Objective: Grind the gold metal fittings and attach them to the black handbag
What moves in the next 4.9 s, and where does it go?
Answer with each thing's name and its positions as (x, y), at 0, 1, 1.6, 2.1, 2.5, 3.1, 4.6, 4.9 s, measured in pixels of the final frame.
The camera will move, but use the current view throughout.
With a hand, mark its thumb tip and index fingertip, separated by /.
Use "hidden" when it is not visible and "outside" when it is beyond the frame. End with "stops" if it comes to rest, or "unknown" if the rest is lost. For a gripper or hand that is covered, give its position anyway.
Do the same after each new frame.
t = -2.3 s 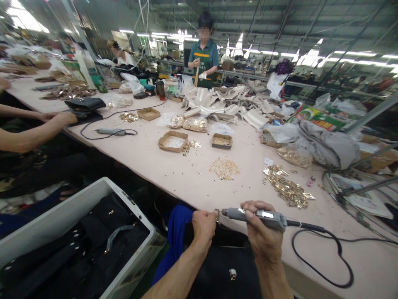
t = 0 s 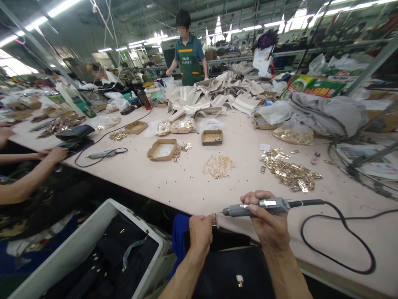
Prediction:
gray corded rotary tool: (256, 208) (246, 193) (243, 194) (243, 194) (247, 196) (243, 197) (211, 186) (210, 191)
right hand: (253, 206)/(260, 199) (247, 181)/(253, 182) (243, 183)/(249, 182) (244, 183)/(250, 183) (248, 186)/(254, 184) (243, 186)/(249, 184) (197, 183)/(206, 184) (194, 197)/(203, 189)

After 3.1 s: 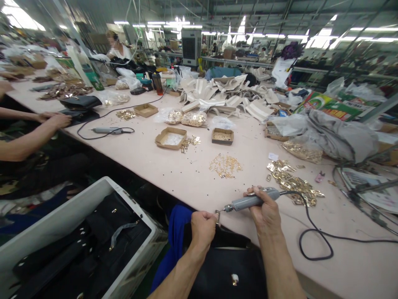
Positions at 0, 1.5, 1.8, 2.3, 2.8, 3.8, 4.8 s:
gray corded rotary tool: (252, 200) (227, 183) (227, 188) (237, 187) (233, 188) (270, 191) (278, 194)
left hand: (216, 214)/(218, 221) (216, 216)/(219, 223) (215, 216)/(218, 224) (216, 220)/(218, 221) (217, 218)/(218, 223) (218, 223)/(220, 219) (226, 221)/(221, 221)
right hand: (255, 189)/(260, 189) (213, 178)/(221, 180) (211, 191)/(218, 185) (223, 178)/(232, 183) (219, 181)/(226, 184) (263, 174)/(271, 176) (282, 183)/(284, 185)

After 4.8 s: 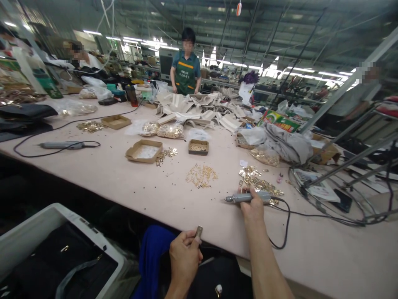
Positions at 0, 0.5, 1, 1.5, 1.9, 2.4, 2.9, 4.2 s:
gray corded rotary tool: (248, 198) (245, 196) (243, 196) (244, 196) (244, 196) (243, 196) (244, 196) (218, 221)
gold metal fitting: (199, 233) (194, 234) (192, 232) (191, 232) (191, 232) (191, 232) (191, 232) (191, 236)
left hand: (202, 234)/(198, 235) (196, 235)/(193, 237) (194, 234)/(194, 239) (192, 235)/(193, 239) (192, 235)/(193, 240) (193, 235)/(193, 240) (192, 237)/(193, 240) (191, 243)/(191, 240)
right hand: (250, 187)/(252, 189) (246, 186)/(249, 188) (245, 186)/(247, 187) (245, 186)/(248, 188) (245, 186)/(247, 188) (246, 186)/(248, 188) (246, 187)/(249, 189) (210, 211)/(217, 207)

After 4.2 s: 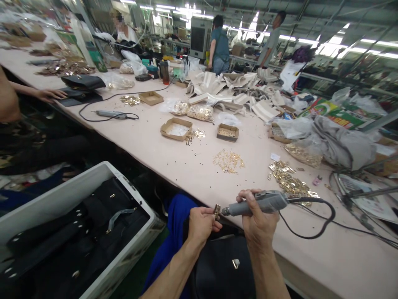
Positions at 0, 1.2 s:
gray corded rotary tool: (255, 204) (224, 200)
right hand: (248, 194)/(254, 192) (202, 210)/(215, 195)

